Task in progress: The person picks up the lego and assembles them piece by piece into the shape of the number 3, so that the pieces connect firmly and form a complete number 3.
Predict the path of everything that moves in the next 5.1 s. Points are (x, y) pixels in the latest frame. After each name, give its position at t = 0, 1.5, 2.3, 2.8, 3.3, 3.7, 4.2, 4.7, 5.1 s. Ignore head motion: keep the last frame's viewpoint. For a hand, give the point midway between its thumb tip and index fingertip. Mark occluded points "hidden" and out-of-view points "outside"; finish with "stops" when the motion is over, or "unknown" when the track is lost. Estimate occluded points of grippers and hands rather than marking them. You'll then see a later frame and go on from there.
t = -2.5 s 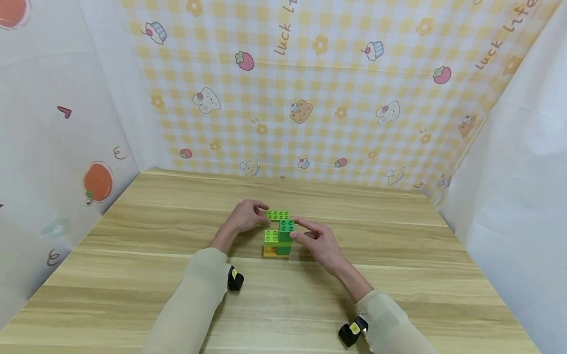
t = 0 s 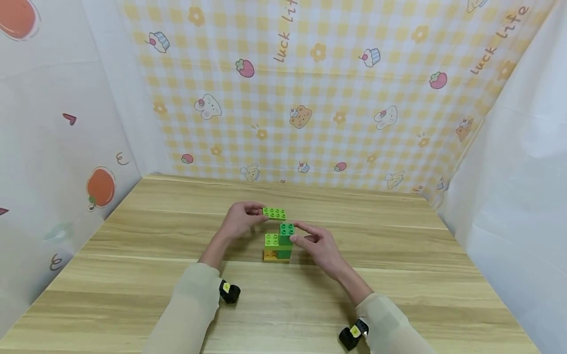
flat lime green lego plate: (275, 213) (275, 212) (278, 213) (281, 212) (281, 216) (282, 218) (280, 223) stops
left hand: (263, 214) (262, 213) (265, 214) (266, 213) (266, 217) (266, 220) (265, 225) stops

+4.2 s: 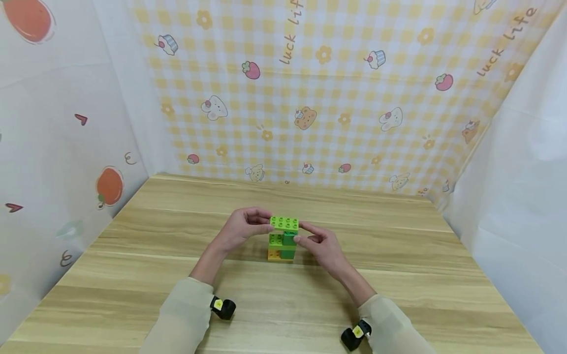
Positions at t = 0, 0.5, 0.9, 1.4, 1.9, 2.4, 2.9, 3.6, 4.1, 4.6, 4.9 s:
left hand: (269, 225) (270, 228) (271, 229) (270, 229) (270, 229) (270, 229) (271, 226) (270, 228) (271, 227) (271, 230) (272, 239)

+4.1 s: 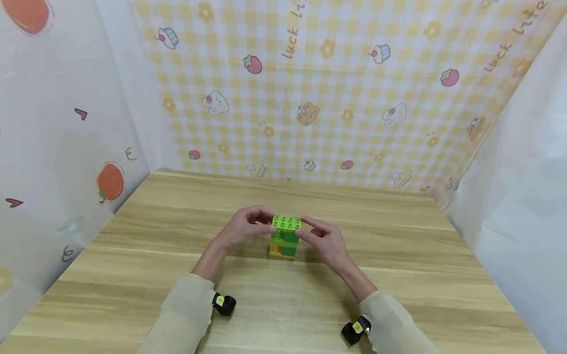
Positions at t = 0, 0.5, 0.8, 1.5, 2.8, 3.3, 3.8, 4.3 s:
flat lime green lego plate: (286, 223) (287, 223) (286, 223) (288, 219) (283, 209) (282, 211) (280, 212) hidden
left hand: (272, 225) (273, 227) (274, 237) (273, 234) (269, 228) stops

